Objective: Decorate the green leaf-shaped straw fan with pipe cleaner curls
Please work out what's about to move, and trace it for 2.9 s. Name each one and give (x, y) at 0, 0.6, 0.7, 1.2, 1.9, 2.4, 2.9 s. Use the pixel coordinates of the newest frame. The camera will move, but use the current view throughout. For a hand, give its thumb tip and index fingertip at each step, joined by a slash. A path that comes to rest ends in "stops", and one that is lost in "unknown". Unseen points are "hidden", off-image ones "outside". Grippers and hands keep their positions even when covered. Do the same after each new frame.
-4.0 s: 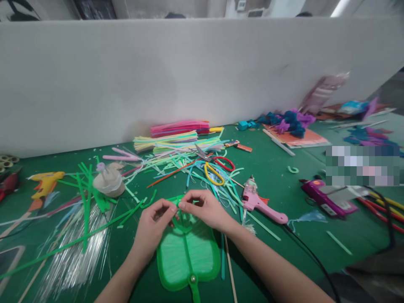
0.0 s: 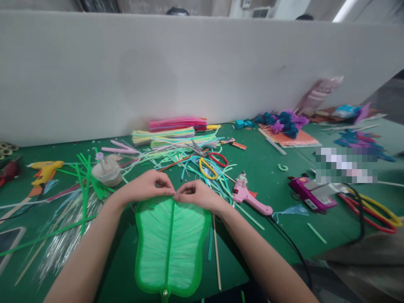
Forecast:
green pipe cleaner with curled ends: (174, 196) (173, 191) (172, 192) (147, 177) (166, 185) (169, 188) (171, 189)
left hand: (176, 193)/(173, 196) (173, 189)/(170, 191) (172, 189)/(169, 191) (160, 164)/(156, 168) (172, 172)/(168, 179) (171, 185)/(168, 189) (169, 187)/(170, 189)
right hand: (173, 199)/(174, 199) (176, 193)/(173, 196) (179, 187)/(174, 195) (177, 201)/(173, 191) (185, 174)/(183, 182) (177, 195)/(172, 191) (169, 193)/(171, 195)

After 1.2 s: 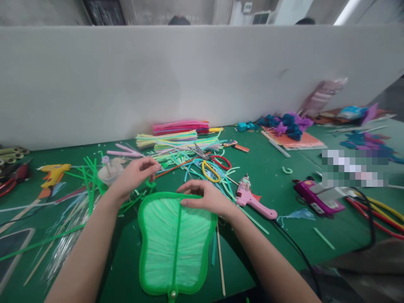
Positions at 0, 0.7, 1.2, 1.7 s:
green pipe cleaner with curled ends: (151, 180) (169, 188) (173, 191) (174, 192)
left hand: (163, 167)/(160, 171) (176, 176)/(171, 182) (174, 188)/(171, 192) (172, 190)/(173, 192)
right hand: (180, 204)/(177, 194) (188, 177)/(186, 185) (180, 198)/(176, 194) (173, 196)/(174, 198)

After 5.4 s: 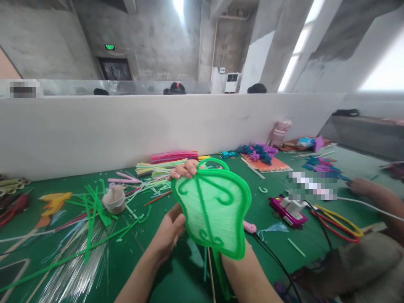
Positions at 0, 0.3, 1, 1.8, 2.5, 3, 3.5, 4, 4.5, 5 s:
green leaf-shaped straw fan: (210, 210) (190, 213) (175, 212) (176, 214) (173, 220) (171, 229) (170, 238) stops
green pipe cleaner with curled ends: hidden hidden (181, 172) (175, 175) (167, 182) (166, 188) (166, 195) (167, 197) stops
left hand: (183, 208)/(188, 208) (176, 205)/(173, 202) (164, 205)/(161, 202) (164, 207)/(162, 204) (159, 194)/(157, 183) (167, 196)/(166, 193) (164, 204)/(165, 197) (166, 202)/(167, 199) stops

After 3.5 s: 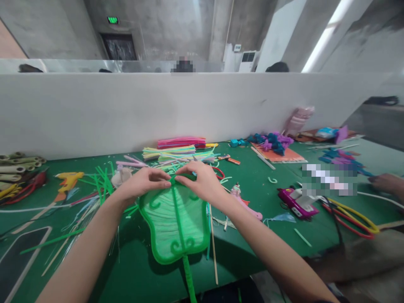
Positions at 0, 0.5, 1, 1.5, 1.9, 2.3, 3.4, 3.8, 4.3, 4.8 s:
green leaf-shaped straw fan: (177, 219) (176, 218) (177, 218) (177, 219) (179, 217) (175, 220) (174, 218) (174, 219) (168, 214) (159, 256)
green pipe cleaner with curled ends: (174, 178) (174, 180) (174, 180) (174, 182) (178, 180) (188, 251) (186, 246) (186, 243) (175, 274) (171, 210)
left hand: (172, 187)/(172, 181) (173, 185)/(174, 182) (172, 186)/(175, 183) (174, 186)/(174, 184) (175, 188)/(176, 182) (170, 185)/(172, 187) (168, 185)/(171, 187) (169, 192)/(170, 186) (169, 178)/(175, 177) (154, 183)/(175, 186)
right hand: (177, 177)/(177, 176) (179, 176)/(176, 173) (177, 184)/(173, 179) (176, 182)/(174, 180) (182, 176)/(181, 179) (190, 247)/(189, 249) (189, 244)/(185, 245) (192, 241)/(189, 242) (176, 267)/(174, 261) (175, 207)/(175, 207)

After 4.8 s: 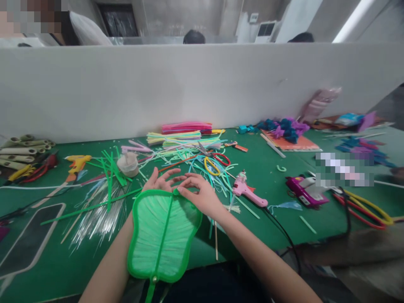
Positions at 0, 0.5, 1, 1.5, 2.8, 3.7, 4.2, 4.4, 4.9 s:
green leaf-shaped straw fan: (164, 233) (164, 236) (167, 236) (166, 236) (188, 175) (174, 161) (177, 198) stops
green pipe cleaner with curled ends: (176, 193) (175, 195) (178, 194) (178, 194) (205, 157) (174, 109) (180, 162) (179, 165) (179, 165)
left hand: (159, 167)/(179, 169) (160, 169)/(179, 174) (177, 201)/(177, 200) (177, 198)/(176, 199) unknown
right hand: (180, 189)/(180, 190) (177, 194)/(175, 193) (181, 195)/(179, 196) (183, 197)/(178, 195) (214, 176)/(224, 178) (189, 114)/(186, 112) (187, 161)/(185, 162) (185, 166)/(182, 167) (183, 165)/(179, 164)

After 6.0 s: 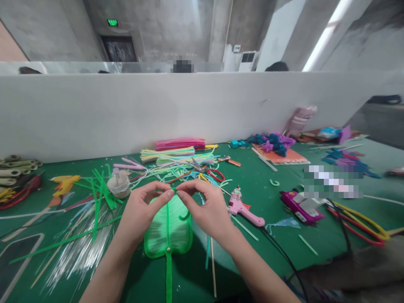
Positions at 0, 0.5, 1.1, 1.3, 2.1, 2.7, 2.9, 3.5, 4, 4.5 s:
green leaf-shaped straw fan: (168, 224) (168, 224) (172, 235) (172, 236) (167, 242) (166, 243) (166, 244) (168, 244) (168, 242) (166, 237)
green pipe cleaner with curled ends: (175, 191) (168, 192) (171, 198) (170, 195) (167, 194) (165, 195) (165, 197) (166, 200) stops
left hand: (174, 192)/(172, 190) (166, 195)/(163, 195) (172, 205)/(166, 201) (171, 204)/(171, 196) (164, 196)/(167, 198) (162, 194)/(166, 195) (164, 197)/(166, 195) (166, 196)/(166, 195) (161, 193)/(164, 195) (161, 194)/(161, 196)
right hand: (179, 193)/(175, 192) (172, 191)/(170, 192) (174, 193)/(172, 195) (174, 190)/(172, 191) (172, 190)/(168, 190) (170, 192)/(172, 197) (170, 195)/(173, 202) (167, 204)/(173, 204) (172, 201)/(176, 207) (170, 206)/(174, 212)

